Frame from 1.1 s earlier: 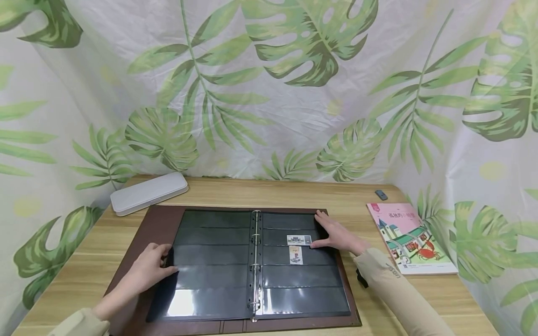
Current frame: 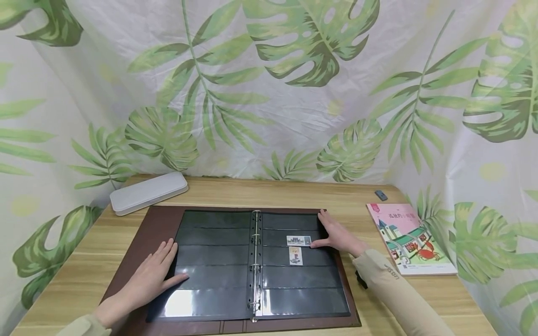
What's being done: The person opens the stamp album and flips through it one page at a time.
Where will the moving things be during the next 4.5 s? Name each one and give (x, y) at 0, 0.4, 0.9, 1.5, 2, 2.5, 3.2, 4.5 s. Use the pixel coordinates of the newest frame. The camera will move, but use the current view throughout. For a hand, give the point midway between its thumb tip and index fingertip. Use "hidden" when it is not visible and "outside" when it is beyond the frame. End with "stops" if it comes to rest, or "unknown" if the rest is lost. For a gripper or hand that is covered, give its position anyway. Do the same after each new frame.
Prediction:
black album page with two white stamps: (300, 260) (300, 260) (300, 260) (301, 259) (301, 259) (303, 256) (302, 250) (299, 244)
right hand: (304, 228) (304, 228) (301, 231) (309, 223) (319, 240) (322, 226) (317, 215) (309, 199)

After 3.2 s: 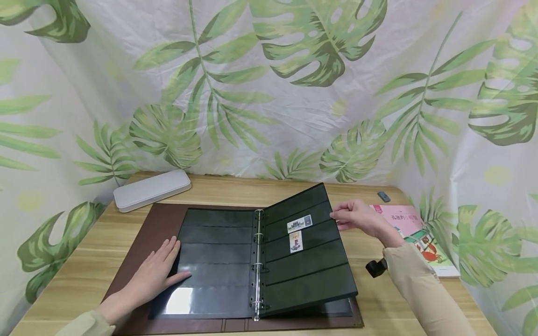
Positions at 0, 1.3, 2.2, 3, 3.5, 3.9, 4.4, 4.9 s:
black album page with two white stamps: (304, 250) (302, 244) (282, 238) (245, 246) (217, 249) (209, 255) (209, 261) (213, 261)
left hand: (178, 257) (178, 257) (251, 209) (240, 198) (191, 215) (171, 230) (168, 242) (179, 251)
right hand: (320, 215) (313, 199) (279, 188) (263, 196) (287, 213) (298, 224) (307, 231) (308, 232)

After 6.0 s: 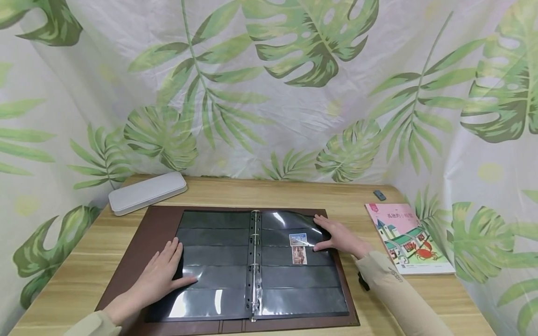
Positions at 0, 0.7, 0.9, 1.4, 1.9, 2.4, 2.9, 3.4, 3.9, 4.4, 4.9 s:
black album page with blue and red stamps: (299, 261) (299, 261) (300, 258) (298, 253) (297, 246) (294, 249) (287, 244) (280, 241) (279, 235) (278, 237) (272, 246)
right hand: (303, 232) (303, 231) (307, 223) (313, 216) (314, 206) (308, 198) (305, 195) (300, 190) (301, 185) (283, 175) (263, 171)

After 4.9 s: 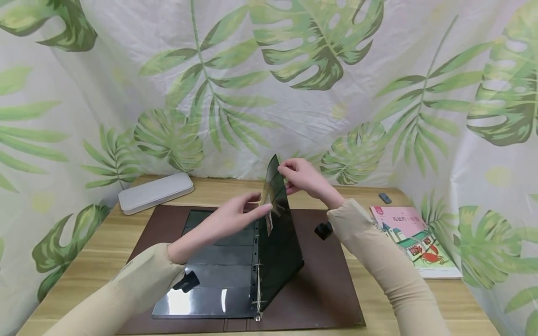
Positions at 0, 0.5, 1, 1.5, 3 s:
black album page with blue and red stamps: (277, 237) (267, 239) (237, 239) (217, 247) hidden
left hand: (257, 199) (263, 196) (226, 192) (193, 207) unknown
right hand: (268, 172) (256, 172) (267, 194) (286, 229) unknown

